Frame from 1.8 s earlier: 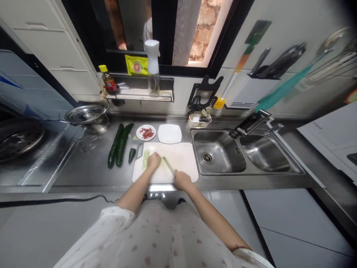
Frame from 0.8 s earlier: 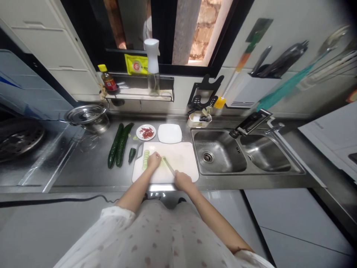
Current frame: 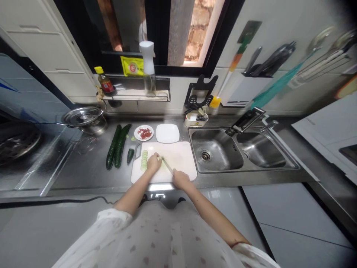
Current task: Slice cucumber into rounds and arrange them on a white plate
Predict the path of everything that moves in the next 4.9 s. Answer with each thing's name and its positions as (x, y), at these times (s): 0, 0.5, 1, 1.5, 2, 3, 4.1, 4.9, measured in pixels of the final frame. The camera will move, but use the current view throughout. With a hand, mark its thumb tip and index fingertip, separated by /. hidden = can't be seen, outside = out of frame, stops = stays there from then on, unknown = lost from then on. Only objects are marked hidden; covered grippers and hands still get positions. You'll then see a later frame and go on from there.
kitchen knife with black handle: (171, 170) (171, 171) (172, 172) (177, 172) (181, 169) (188, 167) (188, 162) (189, 163)
cucumber slice: (162, 159) (162, 159) (162, 158) (153, 152) (145, 149) (145, 149) hidden hidden
left hand: (160, 159)/(158, 156) (160, 157)/(160, 157) (160, 159)/(161, 157) (153, 153)/(153, 151) (143, 147)/(144, 146) (141, 147)/(143, 145) (156, 145)/(154, 143) (159, 141)/(158, 142)
right hand: (176, 175)/(174, 174) (176, 177)/(174, 175) (177, 176)/(175, 175) (181, 176)/(181, 176) (184, 173)/(183, 173) (187, 165)/(189, 164) (188, 161)/(192, 161) (180, 140)/(180, 140)

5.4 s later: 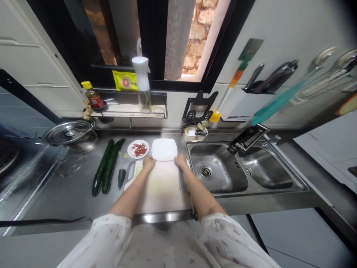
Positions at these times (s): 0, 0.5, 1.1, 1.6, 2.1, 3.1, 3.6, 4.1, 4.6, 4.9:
square white plate: (165, 150) (163, 156) (162, 179) (161, 184) stops
cucumber slice: (134, 194) (134, 194) (134, 194) (134, 194) (134, 194) (134, 195) (134, 193) (135, 193) (157, 196) (157, 197)
left hand: (153, 160)/(154, 160) (151, 168)/(151, 168) (150, 194)/(146, 195) (149, 199)/(145, 199) (148, 201)/(145, 200) (136, 194)/(133, 190) (134, 194)/(134, 192) (137, 191)/(136, 190) (157, 198)/(157, 193) (157, 200)/(157, 193)
right hand: (177, 158)/(176, 157) (177, 164)/(177, 163) (178, 190)/(178, 190) (177, 195)/(176, 195) (176, 196)/(176, 195) (176, 195)/(176, 195) (176, 195)/(176, 195) (177, 192)/(178, 187) (159, 195)/(157, 196) (158, 197)/(158, 199)

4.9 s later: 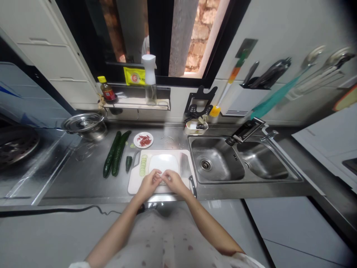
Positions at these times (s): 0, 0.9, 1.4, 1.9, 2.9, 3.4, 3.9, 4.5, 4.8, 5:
cucumber slice: (162, 176) (161, 176) (160, 173) (164, 164) (163, 159) stops
left hand: (162, 178)/(162, 174) (161, 176)/(160, 176) (161, 175)/(158, 170) (163, 165)/(162, 161) (161, 158)/(163, 157) (161, 157)/(163, 155) (162, 157)/(163, 156) (162, 157)/(163, 155) (161, 157)/(163, 156) (162, 159)/(163, 159)
right hand: (163, 176)/(162, 179) (163, 176)/(163, 178) (163, 175)/(163, 177) (166, 166)/(165, 168) (165, 162)/(164, 162) stops

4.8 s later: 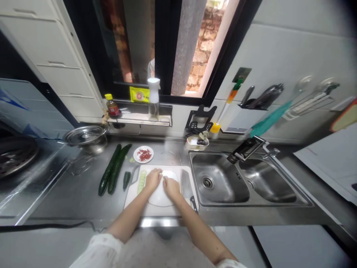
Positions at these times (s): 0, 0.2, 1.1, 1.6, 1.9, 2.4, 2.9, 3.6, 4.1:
cucumber slice: (140, 191) (140, 191) (140, 191) (140, 191) (140, 191) (140, 191) (138, 191) (149, 186) (155, 187)
left hand: (161, 174)/(162, 172) (161, 176)/(162, 176) (159, 177)/(162, 175) (152, 184)/(153, 181) (138, 192)/(139, 188) (137, 194)/(135, 192) (138, 193)/(137, 193) (148, 186)/(146, 184) (153, 186)/(152, 181)
right hand: (165, 180)/(164, 178) (165, 181)/(164, 179) (165, 182)/(164, 179) (166, 186)/(165, 182) (166, 190)/(164, 187) (168, 192)/(165, 190) (168, 194)/(165, 193) (163, 188)/(161, 185) (157, 184)/(156, 187)

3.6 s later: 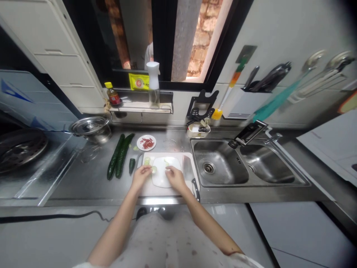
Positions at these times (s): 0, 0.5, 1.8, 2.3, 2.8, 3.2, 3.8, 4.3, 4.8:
cucumber slice: (153, 170) (159, 169) (158, 166) (158, 167) (164, 169) (165, 164) stops
left hand: (153, 169)/(151, 168) (158, 168)/(156, 165) (160, 167)/(157, 160) (160, 168)/(158, 161) (164, 171)/(162, 168) (164, 166)/(163, 165) (162, 161)/(162, 162) stops
right hand: (167, 171)/(165, 168) (161, 166)/(160, 169) (162, 169)/(161, 170) (163, 169)/(163, 171) (168, 170)/(167, 171) (169, 162)/(168, 164) (170, 159)/(169, 160) stops

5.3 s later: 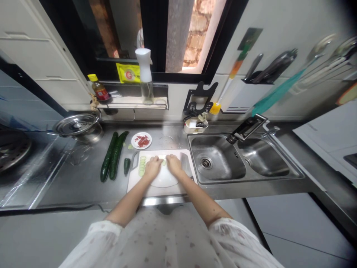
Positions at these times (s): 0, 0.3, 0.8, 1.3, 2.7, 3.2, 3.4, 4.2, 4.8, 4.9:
cucumber slice: (141, 172) (141, 172) (141, 172) (141, 172) (141, 172) (141, 172) (141, 172) (141, 173) (145, 168) (146, 166)
left hand: (160, 163)/(163, 161) (161, 164)/(164, 161) (160, 164)/(164, 161) (161, 164)/(163, 162) (151, 171)/(153, 167) (139, 179)/(137, 177) (140, 178)/(139, 177) (141, 174)/(140, 174) (144, 169)/(142, 167) (146, 167)/(144, 165)
right hand: (168, 159)/(167, 159) (167, 162)/(165, 162) (166, 163)/(165, 162) (166, 165)/(165, 164) (171, 179)/(168, 179) (169, 183)/(167, 181) (169, 182)/(167, 181) (169, 182)/(167, 182) (169, 179)/(166, 178) (169, 176)/(166, 175)

